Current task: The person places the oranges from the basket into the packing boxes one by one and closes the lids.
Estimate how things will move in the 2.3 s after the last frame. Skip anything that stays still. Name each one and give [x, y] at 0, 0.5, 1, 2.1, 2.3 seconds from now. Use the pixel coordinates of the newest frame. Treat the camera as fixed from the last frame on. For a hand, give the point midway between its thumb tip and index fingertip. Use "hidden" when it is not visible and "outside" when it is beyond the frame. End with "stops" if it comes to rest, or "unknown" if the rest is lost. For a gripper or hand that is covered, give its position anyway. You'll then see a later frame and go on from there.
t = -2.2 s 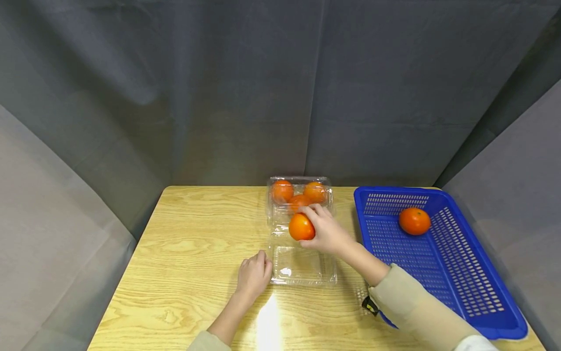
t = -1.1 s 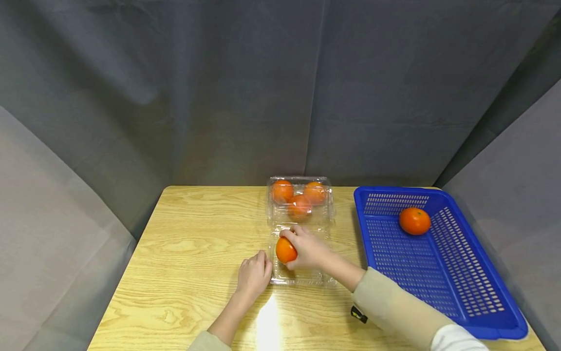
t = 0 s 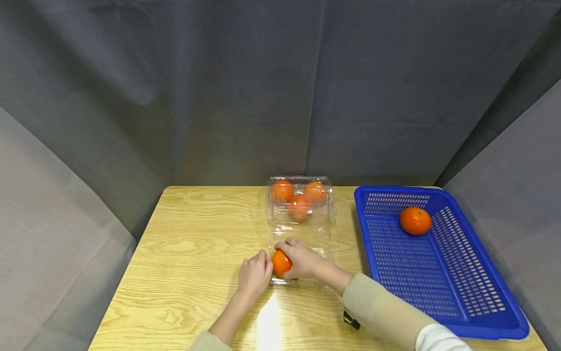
right hand: [288, 260] [287, 260] [287, 260] [296, 241] [306, 227]

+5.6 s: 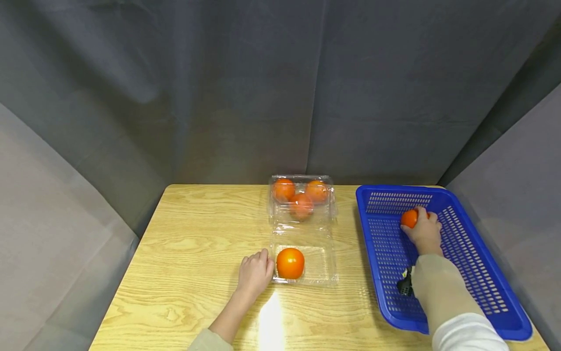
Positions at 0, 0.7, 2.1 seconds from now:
orange: [411, 219] [410, 222] [404, 199]
right hand: [415, 216] [413, 219] [408, 194]

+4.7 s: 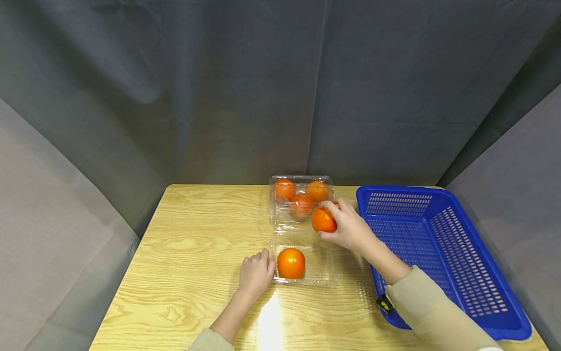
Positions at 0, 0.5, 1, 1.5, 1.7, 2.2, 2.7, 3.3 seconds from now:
orange: [324, 220] [315, 233] [312, 240] [310, 247] [310, 250] stops
right hand: [326, 219] [317, 232] [314, 238] [314, 245] [313, 247] stops

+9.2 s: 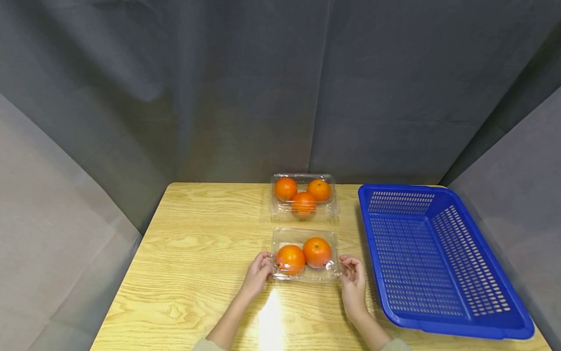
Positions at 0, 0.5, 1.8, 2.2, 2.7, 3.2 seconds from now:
left hand: [281, 259] [282, 271] [283, 270] [285, 258] [293, 260] [295, 252]
right hand: [348, 268] [345, 266] [345, 269] [339, 266] [331, 266] [331, 256]

